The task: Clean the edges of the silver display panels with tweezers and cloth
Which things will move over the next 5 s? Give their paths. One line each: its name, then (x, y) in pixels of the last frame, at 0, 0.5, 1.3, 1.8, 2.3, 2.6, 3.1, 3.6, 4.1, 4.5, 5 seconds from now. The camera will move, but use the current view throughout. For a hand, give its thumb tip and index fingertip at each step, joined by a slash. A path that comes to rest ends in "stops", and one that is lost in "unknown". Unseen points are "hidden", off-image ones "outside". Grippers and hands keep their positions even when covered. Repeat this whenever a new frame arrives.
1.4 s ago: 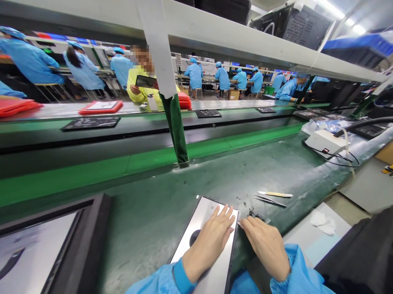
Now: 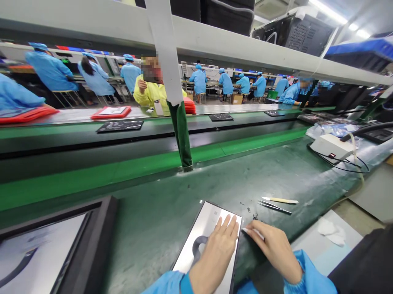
small white cleaning cloth: (244, 230) (266, 211) (252, 246) (248, 245) (247, 246) (246, 244) (251, 239) (248, 244) stops
left hand: (228, 239)/(239, 224) (234, 248)/(236, 222) (229, 266)/(244, 251) (238, 259)/(245, 237) stops
right hand: (248, 228)/(248, 235) (270, 213)/(265, 214) (259, 247)/(253, 250) (254, 246)/(249, 248) (255, 250)/(249, 252) (255, 249)/(251, 253) (256, 243)/(256, 251) (254, 244)/(255, 256) (254, 243)/(255, 259) stops

